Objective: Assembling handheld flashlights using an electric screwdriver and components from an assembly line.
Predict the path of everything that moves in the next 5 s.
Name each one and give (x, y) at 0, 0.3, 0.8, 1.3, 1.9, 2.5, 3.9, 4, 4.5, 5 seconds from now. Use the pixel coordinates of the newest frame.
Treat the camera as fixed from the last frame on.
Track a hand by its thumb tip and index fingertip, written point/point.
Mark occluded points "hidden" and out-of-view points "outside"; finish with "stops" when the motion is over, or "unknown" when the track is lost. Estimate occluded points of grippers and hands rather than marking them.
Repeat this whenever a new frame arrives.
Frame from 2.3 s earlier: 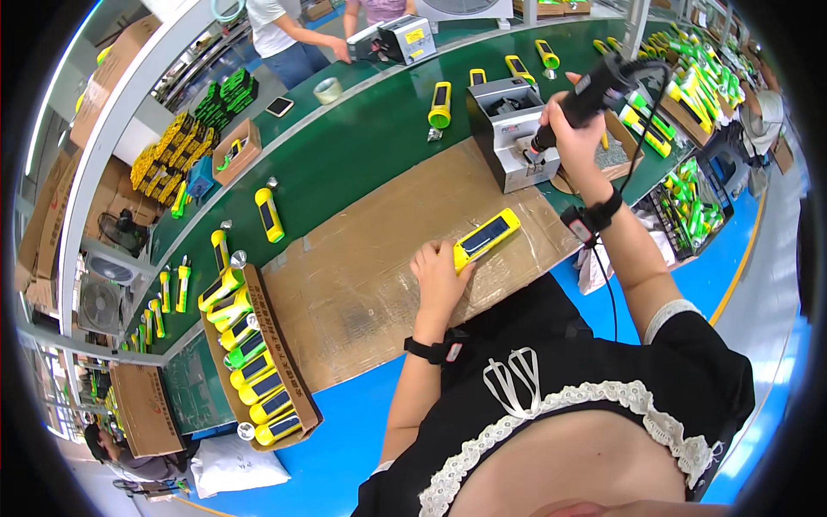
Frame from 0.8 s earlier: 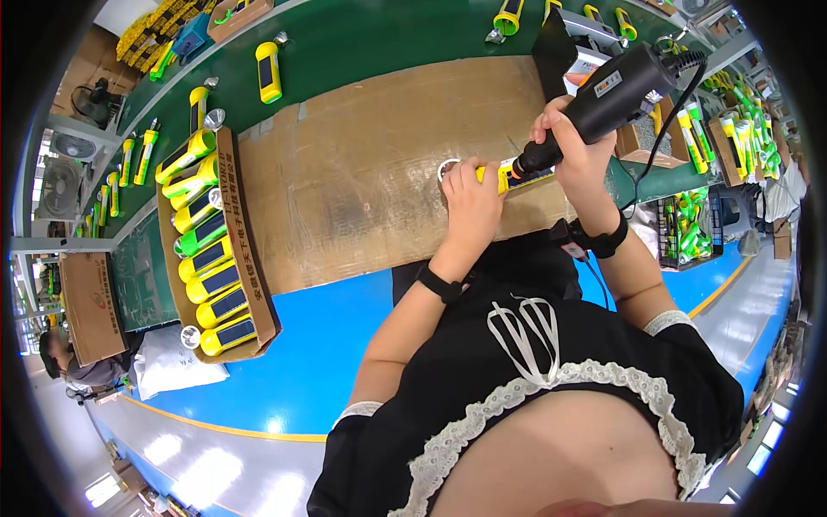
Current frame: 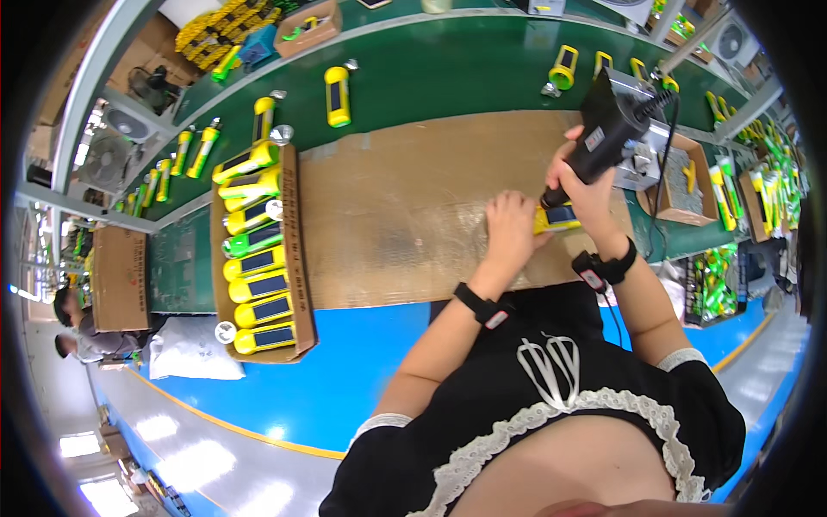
black electric screwdriver: (602, 140) (605, 142) (759, 212) (710, 228) (698, 188) (701, 195) (687, 181) stops
yellow solar flashlight: (553, 218) (550, 217) (515, 148) (515, 68) stops
yellow solar flashlight: (337, 97) (337, 97) (337, 97) (346, 86) (235, 260) (255, 272) stops
left hand: (546, 234)/(536, 206) (545, 232)/(536, 205) (513, 181)/(489, 162) (364, 88)/(343, 81) (262, 265)/(228, 261) (461, 230)/(454, 221) (614, 280)/(622, 289) (616, 274)/(623, 282) (621, 261)/(634, 266) (618, 253)/(632, 256)
right hand: (556, 164)/(569, 133) (554, 168)/(564, 135) (715, 219)/(732, 173) (683, 236)/(701, 214) (655, 192)/(685, 168) (635, 216)/(645, 210) (607, 201)/(600, 186) (612, 201)/(607, 192) (624, 201)/(616, 197) (618, 194)/(609, 207)

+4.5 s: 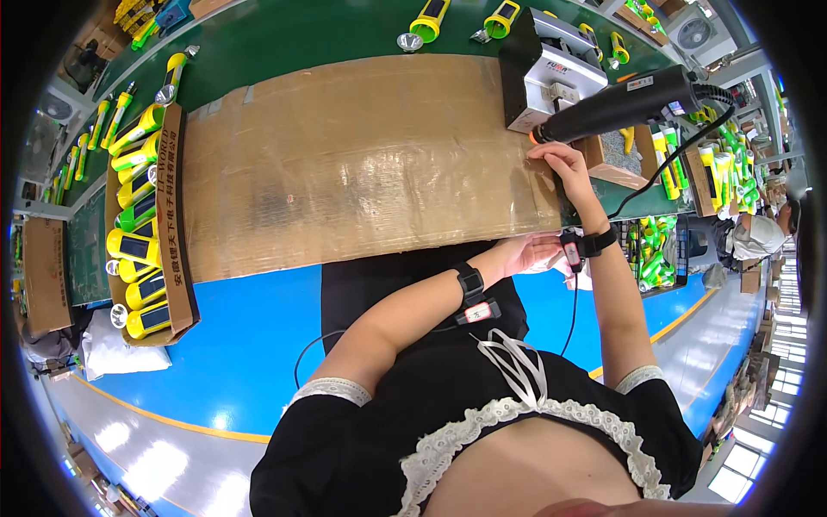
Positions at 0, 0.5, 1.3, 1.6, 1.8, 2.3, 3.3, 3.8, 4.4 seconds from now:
red plastic stool: hidden hidden hidden hidden hidden hidden (521, 311) (484, 310) (472, 341)
left hand: (542, 225)/(558, 231) (538, 216)/(555, 220) (531, 214)/(548, 218) (537, 213)/(554, 216) (529, 213)/(546, 216) (524, 223)/(522, 228) (543, 14)/(521, 16) (550, 27)/(535, 29) (546, 23)/(542, 31)
right hand: (545, 157)/(535, 152) (538, 148)/(527, 164) (558, 223)/(541, 240) (583, 200)/(569, 196) (568, 223)/(552, 217) (569, 280)/(553, 283) (531, 342)/(527, 341) (484, 354)/(480, 356) (454, 375)/(449, 377)

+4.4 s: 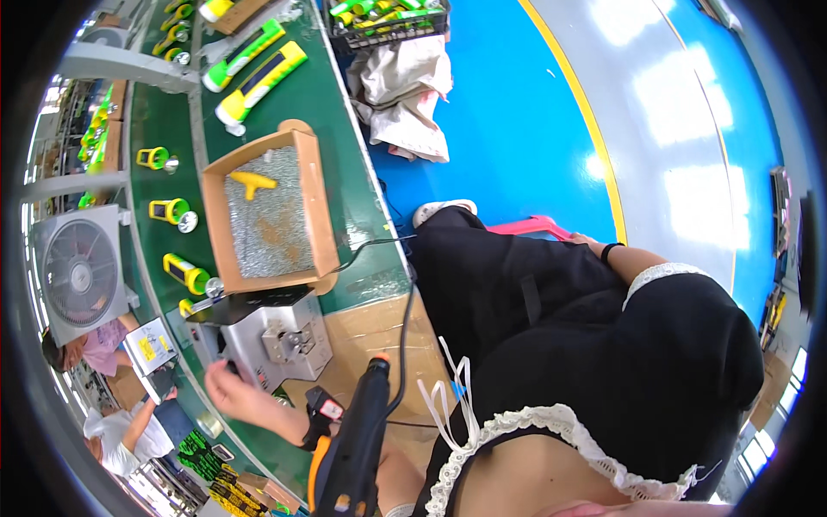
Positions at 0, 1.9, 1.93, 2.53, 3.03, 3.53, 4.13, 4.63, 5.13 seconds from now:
red plastic stool: (530, 229) (526, 236) (526, 236) (525, 236) (525, 235) (526, 232) (527, 234) (540, 232) (522, 265)
left hand: (214, 372)/(223, 369) (416, 353)/(414, 373) (416, 353)/(414, 372) (417, 347)/(415, 371) (416, 346)/(415, 372) (414, 346)/(413, 373) (415, 342)/(413, 367) (418, 340)/(411, 360) (430, 339)/(423, 358)
right hand: (564, 247)/(565, 248) (556, 256)/(554, 255) (556, 256)/(554, 256) (558, 254)/(556, 255) (557, 255)/(555, 255) (557, 253)/(555, 254) (555, 251)/(554, 252) (553, 256)/(549, 254) (546, 192)/(549, 197)

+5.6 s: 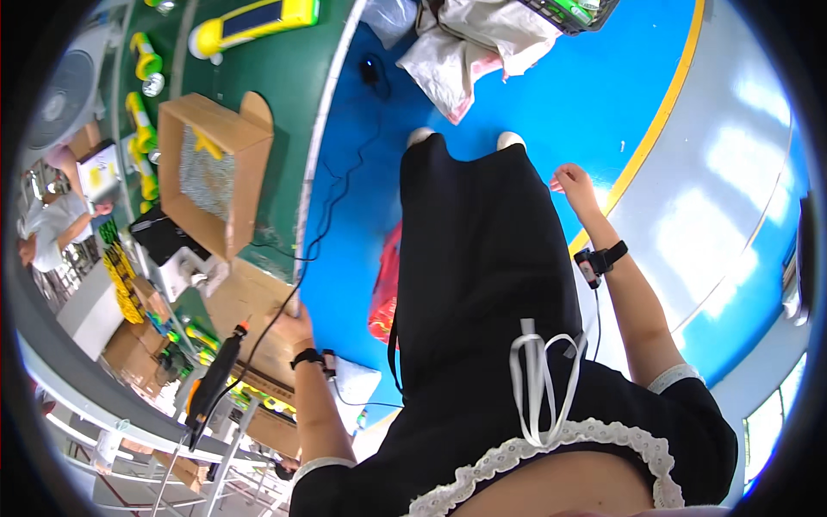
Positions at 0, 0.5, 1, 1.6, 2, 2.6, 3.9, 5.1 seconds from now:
red plastic stool: (385, 287) (385, 287) (414, 279) (411, 286) (411, 290) (417, 306) (435, 285) (395, 278)
left hand: (300, 302)/(281, 303) (298, 310)/(286, 327) (421, 287)/(414, 285) (425, 286)/(416, 282) (423, 285)/(416, 280) (419, 276)/(413, 276) (573, 393)/(577, 389) (450, 335)/(454, 333)
right hand: (557, 171)/(552, 176) (516, 183)/(514, 184) (473, 155)/(476, 153) (478, 139)/(480, 141) (471, 139)/(471, 140) (461, 165)/(458, 166) (390, 300)/(393, 297) (291, 194)/(283, 189)

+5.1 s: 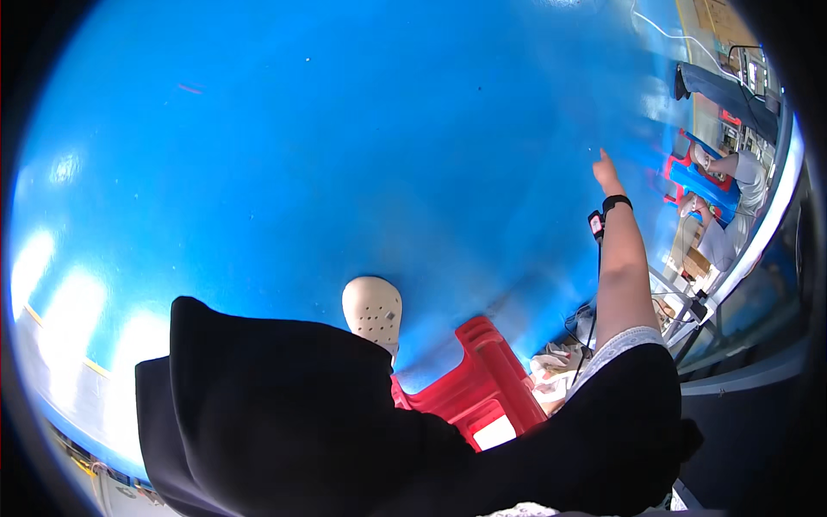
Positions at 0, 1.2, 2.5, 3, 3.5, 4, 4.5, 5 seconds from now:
left hand: (341, 465)/(340, 463) (314, 497)/(316, 495) (191, 487)/(189, 480) (183, 465)/(181, 473) (166, 459)/(163, 450) (178, 458)/(171, 448) (163, 451)/(160, 445) (174, 458)/(172, 454)
right hand: (595, 160)/(599, 145) (585, 151)/(585, 151) (321, 171)/(323, 161) outside outside outside outside unknown

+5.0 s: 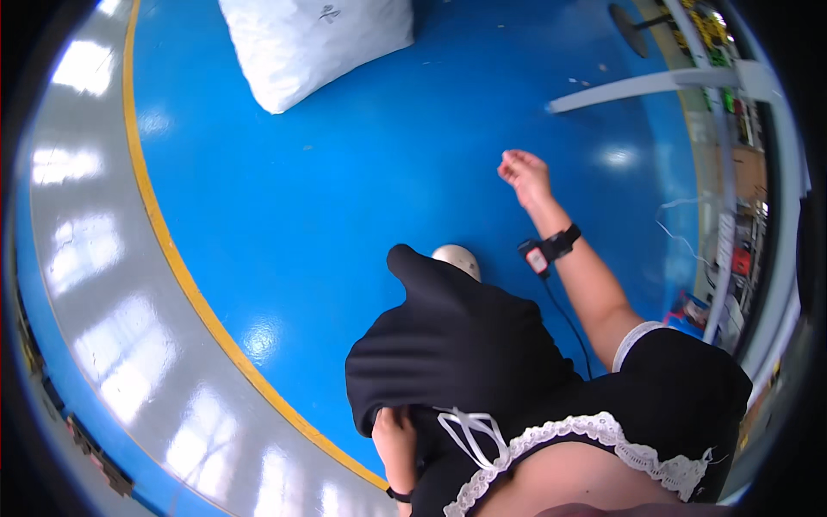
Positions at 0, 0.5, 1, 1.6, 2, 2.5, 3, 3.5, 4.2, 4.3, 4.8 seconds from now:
left hand: (403, 409)/(398, 407) outside outside outside (667, 504)/(668, 496) (679, 443)/(677, 441) (668, 450)/(668, 448) (668, 450)/(669, 446) (678, 454)/(677, 454) stops
right hand: (505, 150)/(505, 153) (512, 458)/(507, 455) outside outside outside (639, 503)/(636, 502) (635, 484)/(634, 483) (639, 481)/(637, 479) (653, 479)/(653, 479) (657, 475)/(656, 474) (682, 478)/(682, 478)

